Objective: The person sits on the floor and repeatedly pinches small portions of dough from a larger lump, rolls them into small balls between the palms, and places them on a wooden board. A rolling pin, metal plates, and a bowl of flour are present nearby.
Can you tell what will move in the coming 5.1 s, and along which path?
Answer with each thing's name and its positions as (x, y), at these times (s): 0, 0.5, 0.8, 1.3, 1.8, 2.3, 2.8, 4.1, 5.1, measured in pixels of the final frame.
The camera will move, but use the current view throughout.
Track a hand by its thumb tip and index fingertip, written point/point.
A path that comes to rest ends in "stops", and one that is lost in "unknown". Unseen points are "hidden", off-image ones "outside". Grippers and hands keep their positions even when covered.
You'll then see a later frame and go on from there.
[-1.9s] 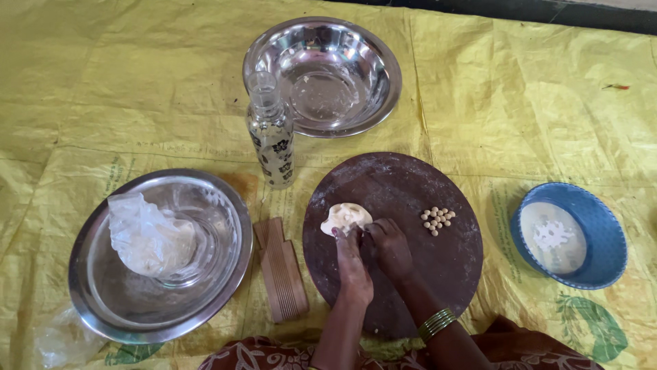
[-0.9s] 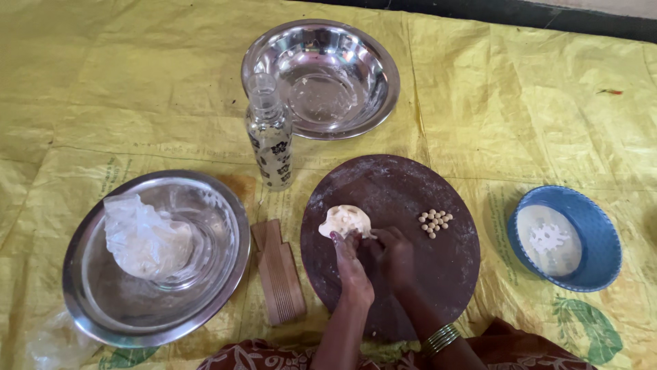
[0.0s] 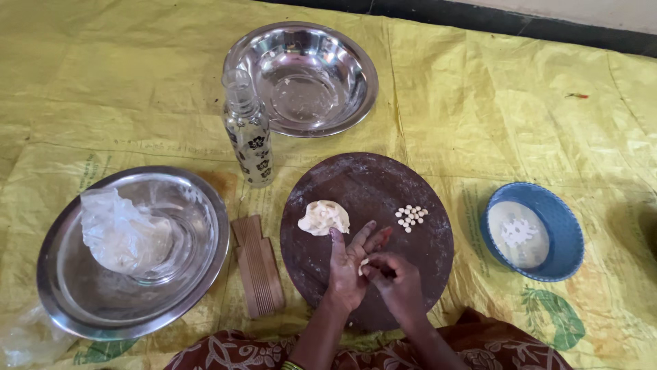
small dough ball: (363, 266) hidden hidden hidden hidden (353, 267) hidden (394, 266) hidden
left hand: (327, 229)/(374, 223) (328, 236)/(368, 224) (301, 235)/(346, 217) (300, 238)/(342, 219) (311, 234)/(355, 219) (308, 232)/(355, 214) (311, 232)/(355, 218) (399, 266)/(401, 255) (344, 237)/(363, 219)
right hand: (369, 272)/(369, 262) (360, 296)/(353, 263) (363, 313)/(349, 273) (364, 307)/(347, 272) (371, 297)/(353, 267) (370, 292)/(356, 263) (366, 284)/(358, 271) (403, 266)/(399, 263) (364, 312)/(363, 264)

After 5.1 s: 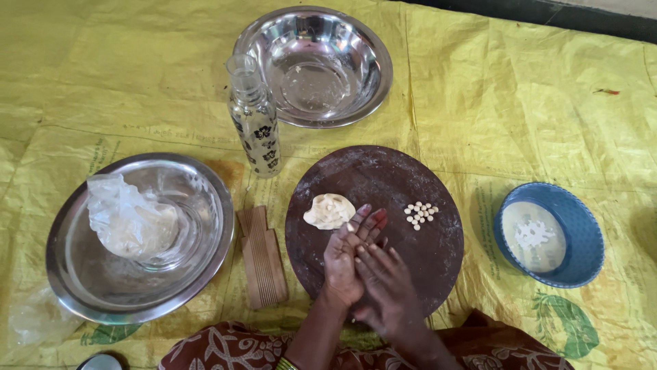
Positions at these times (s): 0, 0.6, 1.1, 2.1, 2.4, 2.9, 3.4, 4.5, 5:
small dough ball: hidden hidden hidden hidden hidden hidden (432, 216) (397, 260) (403, 253)
left hand: (347, 229)/(368, 212) (335, 291)/(345, 226) (311, 229)/(354, 210) (344, 220)/(350, 220) (344, 220)/(347, 221) (354, 221)/(358, 223) (368, 226)/(369, 221) (398, 257)/(403, 249) (371, 230)/(379, 235)
right hand: (363, 307)/(365, 257) (364, 307)/(361, 247) (363, 292)/(355, 261) (429, 196)/(428, 193) (437, 213)/(435, 206) (437, 212)/(437, 205) (436, 220)/(435, 216) (409, 257)/(411, 241) (408, 257)/(410, 247)

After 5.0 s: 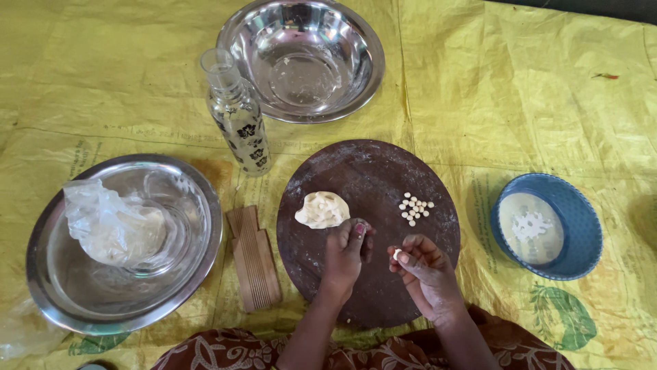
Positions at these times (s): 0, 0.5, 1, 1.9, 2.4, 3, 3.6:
small dough ball: (397, 254) (399, 248) (408, 238) (424, 221) stops
small pinch of dough: hidden hidden hidden hidden (343, 225) (382, 246) (391, 246)
left hand: (365, 230)/(373, 234) (372, 231)/(374, 225) (363, 232)/(369, 223) (326, 214)/(333, 223) (328, 215)/(329, 216) (377, 247)/(377, 234) (337, 228)/(342, 215)
right hand: (403, 257)/(405, 247) (408, 253)/(406, 243) (411, 240)/(406, 240) (398, 232)/(395, 225) (346, 231)/(350, 230) (392, 257)/(394, 242) (391, 248)/(389, 242)

